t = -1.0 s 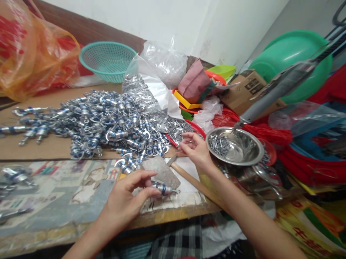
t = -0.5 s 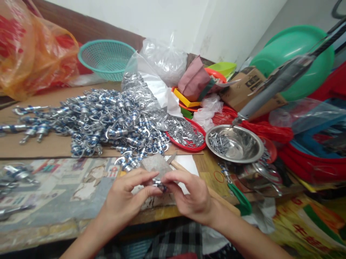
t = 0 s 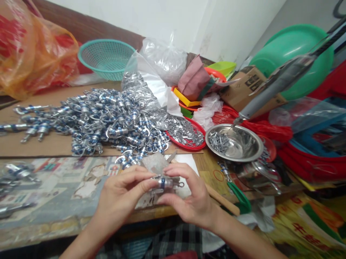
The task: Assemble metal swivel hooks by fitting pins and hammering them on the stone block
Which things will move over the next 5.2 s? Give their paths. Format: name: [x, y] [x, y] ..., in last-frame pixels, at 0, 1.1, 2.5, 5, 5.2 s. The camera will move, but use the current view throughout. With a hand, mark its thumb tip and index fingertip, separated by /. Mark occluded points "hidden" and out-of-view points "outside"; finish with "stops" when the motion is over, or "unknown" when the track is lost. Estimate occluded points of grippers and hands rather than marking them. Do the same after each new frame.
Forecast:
silver and blue swivel hook: [165, 183] [155, 186] [153, 187] hidden hidden
silver and blue swivel hook: hidden hidden hidden [68, 147] [148, 170]
left hand: [154, 180]/[160, 181] [158, 183]/[151, 164] [153, 185]/[146, 169] [72, 153]/[67, 146] [142, 169]/[137, 155]
right hand: [164, 192]/[164, 177] [190, 139]/[185, 136] [150, 173]/[151, 165] [187, 134]/[187, 131] [184, 133]/[184, 133]

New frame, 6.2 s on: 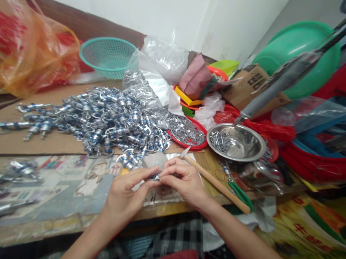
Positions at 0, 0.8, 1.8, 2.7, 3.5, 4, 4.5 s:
silver and blue swivel hook: [155, 177] [154, 182] [154, 187] [154, 184] [154, 189] [153, 185] [154, 184]
left hand: [155, 180]/[160, 172] [149, 177]/[152, 177] [157, 180]/[151, 162] [153, 183]/[145, 167] [152, 192]/[153, 189] [150, 186]/[148, 184] [153, 186]/[149, 176]
right hand: [159, 177]/[158, 180] [164, 187]/[154, 187] [192, 137]/[189, 133] [165, 172]/[158, 164] [166, 190]/[162, 192] [164, 183]/[163, 185] [164, 183]/[160, 185]

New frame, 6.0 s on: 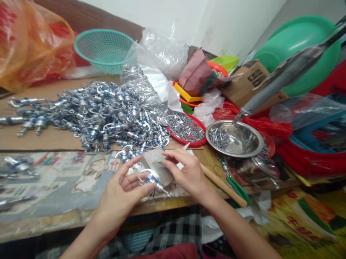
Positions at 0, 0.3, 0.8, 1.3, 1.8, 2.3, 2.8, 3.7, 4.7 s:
wooden-handled hammer: [210, 176] [210, 176] [210, 176] [210, 176] [205, 173] [204, 187] [197, 174] stops
silver and blue swivel hook: [155, 183] [155, 184] [154, 181] [152, 178] [153, 182] [154, 182] [157, 180] [160, 176] [162, 180]
left hand: [156, 182]/[141, 158] [157, 182]/[145, 159] [154, 181]/[144, 161] [154, 180]/[145, 161] [155, 180]/[144, 163] [156, 180]/[145, 163] [155, 176]/[154, 176] [152, 172]/[155, 169] [153, 180]/[159, 176]
right hand: [164, 163]/[161, 161] [165, 162]/[156, 161] [163, 173]/[152, 176] [152, 191]/[148, 191] [197, 168]/[196, 164] [198, 188]/[178, 173] [185, 165]/[181, 159] [188, 129]/[185, 129] [160, 186]/[163, 167]

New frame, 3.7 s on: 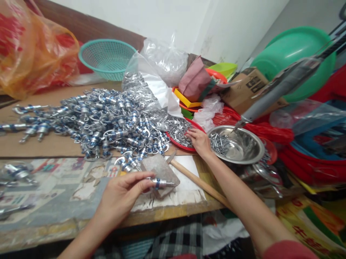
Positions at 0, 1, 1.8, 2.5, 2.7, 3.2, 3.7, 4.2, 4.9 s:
wooden-handled hammer: [199, 183] [199, 183] [199, 183] [199, 183] [199, 183] [199, 183] [199, 183] [206, 177] [199, 176]
silver and blue swivel hook: [159, 183] [161, 189] [154, 188] [154, 193] [154, 192] [154, 193] [154, 192] [154, 192] [156, 190]
left hand: [152, 180]/[155, 176] [152, 188]/[159, 184] [154, 187]/[152, 173] [157, 185]/[148, 163] [156, 184]/[146, 162] [155, 185]/[147, 162] [155, 186]/[146, 162] [154, 186]/[146, 162] [152, 184]/[152, 183]
right hand: [188, 135]/[185, 134] [159, 195]/[162, 175] [160, 200]/[153, 194] [189, 139]/[184, 138] [190, 134]/[187, 134] [155, 183]/[152, 187] [170, 166]/[164, 165] [199, 181]/[193, 164] [188, 170]/[184, 159]

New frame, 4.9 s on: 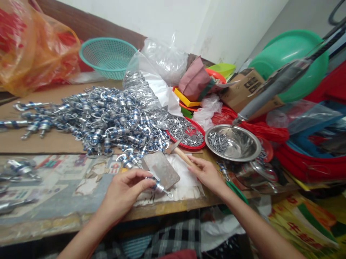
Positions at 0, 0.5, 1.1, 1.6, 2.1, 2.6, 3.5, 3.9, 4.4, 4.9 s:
left hand: [154, 180]/[153, 179] [156, 184]/[159, 183] [156, 185]/[156, 177] [158, 186]/[160, 172] [158, 186]/[161, 190] [159, 185]/[162, 192] [159, 191]/[154, 164] [156, 184]/[151, 159] stops
right hand: [188, 167]/[184, 157] [188, 137]/[186, 136] [190, 135]/[184, 133] [168, 182]/[167, 177] [170, 201]/[164, 194] [175, 195]/[163, 196] [193, 142]/[186, 140] [187, 138]/[183, 138] [163, 188]/[158, 191] [184, 167]/[178, 158]

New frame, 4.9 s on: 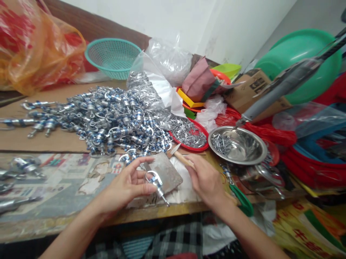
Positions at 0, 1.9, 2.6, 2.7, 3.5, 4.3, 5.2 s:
wooden-handled hammer: [199, 175] [212, 184] stops
silver and blue swivel hook: hidden [99, 152] [162, 177] [158, 174] [157, 181] [161, 186] [158, 191]
left hand: [158, 186]/[154, 160] [102, 153]/[106, 154] [161, 178]/[163, 169] [160, 179]/[163, 171] [158, 184]/[166, 173] [158, 188]/[159, 188] [159, 184]/[150, 161]
right hand: [187, 168]/[180, 159] [186, 137]/[186, 137] [170, 162]/[164, 163] [168, 169]/[163, 168] [163, 180]/[169, 170] [175, 195]/[161, 191] [186, 142]/[181, 141]

